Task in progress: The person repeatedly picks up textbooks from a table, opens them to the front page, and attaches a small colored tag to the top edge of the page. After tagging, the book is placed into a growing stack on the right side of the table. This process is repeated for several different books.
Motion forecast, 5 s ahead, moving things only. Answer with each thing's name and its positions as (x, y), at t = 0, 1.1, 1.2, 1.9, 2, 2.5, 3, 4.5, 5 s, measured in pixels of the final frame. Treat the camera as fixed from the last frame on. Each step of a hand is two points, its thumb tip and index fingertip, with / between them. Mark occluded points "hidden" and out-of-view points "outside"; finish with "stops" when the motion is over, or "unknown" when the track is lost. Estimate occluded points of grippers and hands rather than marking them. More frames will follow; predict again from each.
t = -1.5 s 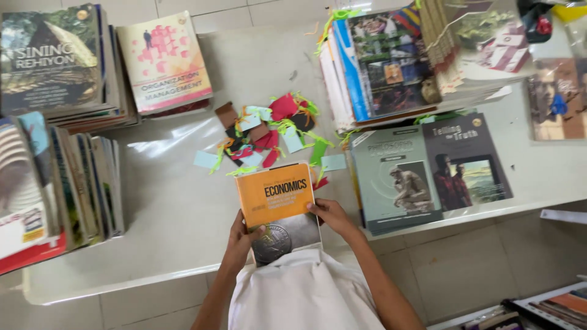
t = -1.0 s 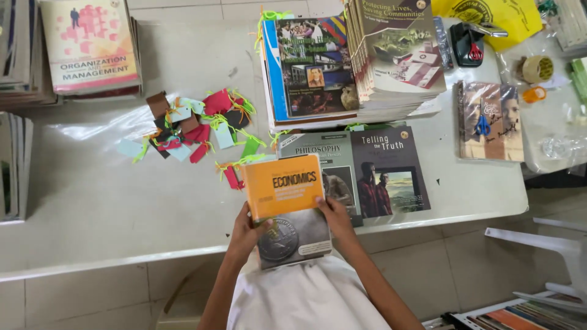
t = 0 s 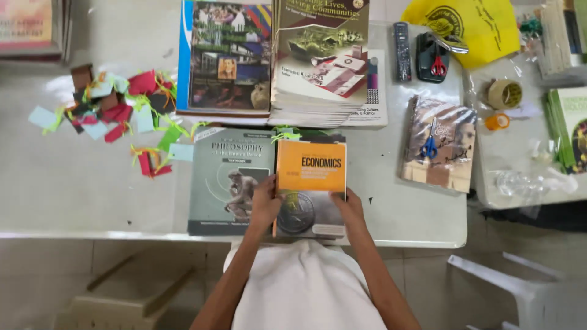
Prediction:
orange Economics textbook: (310, 188) (316, 183) (314, 179) (313, 180) (313, 180) (313, 176) (313, 170) stops
pink Organization and Management textbook: (26, 20) (26, 20) (26, 20) (26, 20) (26, 20) (26, 20) (26, 20) (26, 20) outside
left hand: (283, 198)/(281, 176) (292, 194)/(280, 171) (292, 194)/(275, 168) (205, 232)/(187, 238) (206, 230)/(205, 231) (211, 222)/(220, 223) (208, 223)/(218, 228) outside outside
right hand: (332, 195)/(332, 190) (332, 193)/(355, 176) (329, 192)/(347, 174) (352, 215)/(339, 221) (353, 221)/(331, 231) (345, 202)/(325, 201) (329, 224)/(315, 230) (73, 89)/(87, 86) (53, 36)/(73, 38)

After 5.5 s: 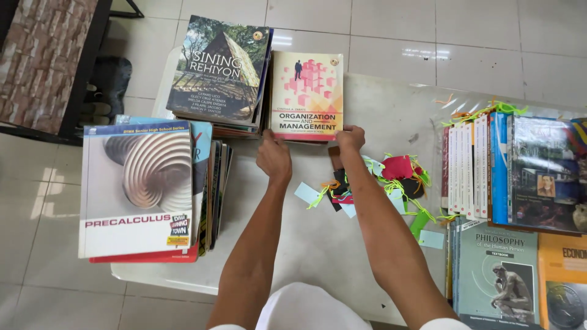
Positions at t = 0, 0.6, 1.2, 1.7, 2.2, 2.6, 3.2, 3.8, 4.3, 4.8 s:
pink Organization and Management textbook: (307, 96) (324, 193) (334, 264) (335, 260) (332, 261) (328, 259) (324, 262) (308, 257) (299, 252) (299, 259)
left hand: (279, 138)/(273, 135) (296, 231)/(288, 212) (312, 296)/(295, 288) (373, 252)/(363, 245) (379, 258)/(362, 236) (362, 256)/(354, 243) (353, 262)/(347, 259) (260, 238)/(257, 232) (242, 238)/(235, 230) (330, 257)/(332, 250)
right hand: (337, 130)/(344, 127) (353, 236)/(355, 216) (364, 300)/(374, 284) (365, 264)/(374, 255) (367, 265)/(368, 262) (370, 265)/(370, 257) (358, 267)/(359, 260) (362, 268)/(371, 259) (371, 263)/(377, 259) (389, 249)/(396, 249)

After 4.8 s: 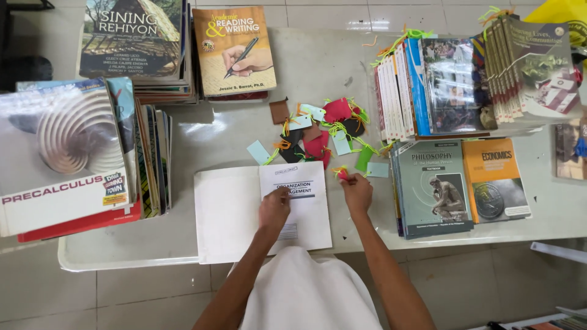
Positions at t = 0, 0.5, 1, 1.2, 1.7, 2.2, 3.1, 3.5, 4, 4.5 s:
pink Organization and Management textbook: (264, 210) (264, 210) (264, 210) (264, 210) (264, 210) (264, 210) (264, 210) (264, 210) (264, 209) (290, 205)
red paper tag with green yarn: (343, 177) (277, 163) (259, 160) (256, 158) (249, 160) (255, 161) (259, 167) (259, 172) (260, 164) (260, 164)
loose strand of orange yarn: hidden hidden (271, 150) (269, 148) (258, 123) (257, 112) stops
left hand: (286, 197)/(287, 190) (273, 170)/(276, 171) (260, 171)/(263, 171) (255, 169)/(259, 167) (249, 171)/(252, 169) (255, 172)/(257, 172) (257, 180)/(256, 177) (229, 190)/(223, 184) (209, 196)/(187, 194) (278, 183)/(270, 181)
right hand: (341, 180)/(347, 180) (284, 163)/(283, 161) (267, 136)/(266, 133) (261, 142)/(256, 130) (256, 118)/(255, 115) (267, 163)/(265, 164) (263, 173)/(267, 174) (261, 173)/(268, 176) (271, 182)/(275, 183) (316, 192)/(326, 191)

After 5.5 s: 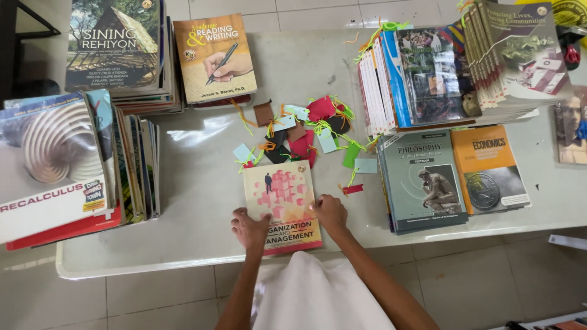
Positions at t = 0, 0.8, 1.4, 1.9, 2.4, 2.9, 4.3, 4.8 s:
pink Organization and Management textbook: (282, 207) (306, 214) (411, 153) (443, 73) (445, 73) (438, 76) (438, 69) (438, 69)
tan Academic Reading & Writing textbook: (216, 58) (216, 58) (216, 58) (216, 58) (216, 58) (216, 58) (222, 58) (224, 72)
red paper tag with green yarn: (249, 165) (276, 169) (368, 97) (396, 26) (397, 20) stops
left hand: (267, 216)/(242, 208) (291, 225)/(288, 205) (401, 158)/(387, 141) (425, 84)/(405, 58) (426, 80)/(405, 56) (422, 82)/(400, 58) (196, 101)/(199, 102) (194, 111)/(199, 108)
right hand: (312, 204)/(318, 206) (343, 216)/(340, 214) (457, 149)/(447, 149) (476, 72)/(499, 47) (459, 77)/(467, 58) (451, 69)/(470, 44) (249, 91)/(252, 89) (254, 101)/(255, 101)

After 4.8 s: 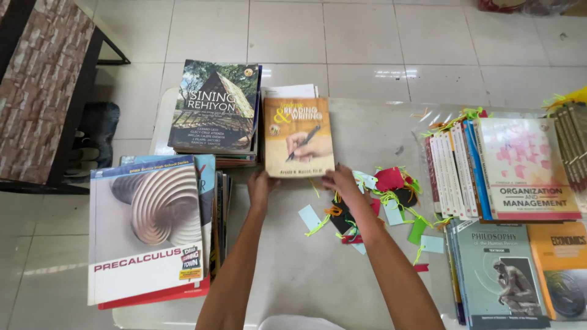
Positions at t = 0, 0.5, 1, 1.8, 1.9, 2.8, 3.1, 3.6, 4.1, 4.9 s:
tan Academic Reading & Writing textbook: (299, 137) (307, 182) (330, 293) (332, 296) (333, 289) (325, 303) (310, 299) (305, 291) (300, 298) (296, 292)
light blue paper tag with green yarn: (349, 190) (349, 190) (349, 190) (349, 190) (349, 190) (349, 190) (349, 190) (349, 190) (342, 191) (342, 233)
left hand: (267, 172)/(269, 168) (282, 198)/(277, 191) (305, 309)/(299, 298) (301, 307)/(292, 298) (301, 302)/(292, 292) outside outside/(293, 306) (295, 318)/(285, 290) (292, 295)/(282, 295) (320, 254)/(321, 252)
right hand: (327, 170)/(325, 169) (338, 190)/(339, 180) (358, 298)/(359, 283) (360, 310)/(368, 302) (361, 308)/(368, 300) (312, 312)/(313, 295) (304, 328)/(298, 301) (339, 262)/(342, 242) (349, 194)/(352, 195) (352, 228)/(353, 223)

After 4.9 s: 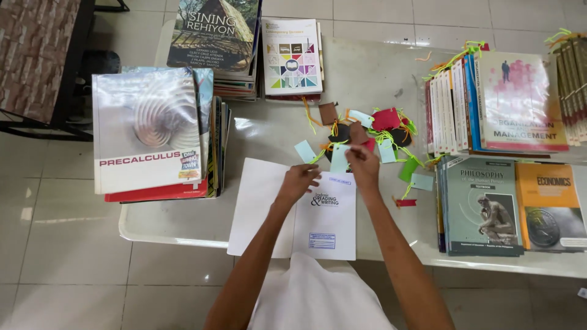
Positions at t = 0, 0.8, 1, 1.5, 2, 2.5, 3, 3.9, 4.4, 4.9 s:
tan Academic Reading & Writing textbook: (293, 209) (293, 209) (293, 209) (293, 209) (293, 209) (293, 209) (293, 209) (293, 209) (323, 212) (324, 212)
light blue paper tag with green yarn: (339, 159) (307, 179) (308, 177) (306, 176) (303, 172) (305, 173) (306, 176) (305, 178) (308, 166) (308, 166)
left hand: (317, 172)/(318, 173) (305, 182)/(303, 181) (304, 179)/(303, 180) (302, 180)/(300, 173) (301, 193)/(299, 183) (303, 201)/(297, 183) (305, 206)/(302, 198) (299, 203)/(292, 176) (338, 226)/(326, 209) (337, 236)/(326, 206)
right hand: (348, 152)/(350, 148) (314, 172)/(314, 173) (313, 174)/(314, 176) (308, 173)/(312, 173) (306, 172)/(309, 172) (307, 172)/(311, 173) (309, 174)/(315, 169) (309, 186)/(307, 178) (369, 202)/(370, 197) (353, 219)/(359, 215)

